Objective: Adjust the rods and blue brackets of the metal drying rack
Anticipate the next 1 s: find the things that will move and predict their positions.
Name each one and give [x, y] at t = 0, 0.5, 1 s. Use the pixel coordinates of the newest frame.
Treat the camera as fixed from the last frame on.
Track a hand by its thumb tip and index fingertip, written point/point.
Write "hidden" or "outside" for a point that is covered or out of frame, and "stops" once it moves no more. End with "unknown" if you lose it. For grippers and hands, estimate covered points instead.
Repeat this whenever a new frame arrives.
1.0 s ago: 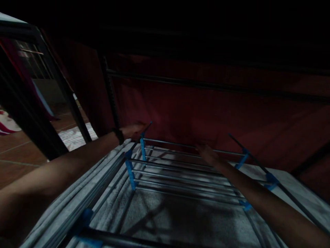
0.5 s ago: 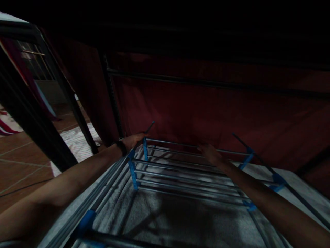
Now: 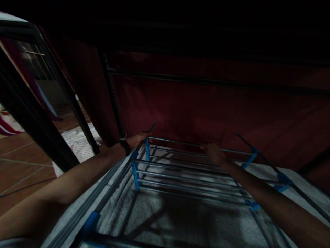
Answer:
right hand: [202, 147]/[199, 148] [191, 147]/[188, 145] [169, 143]/[167, 142]

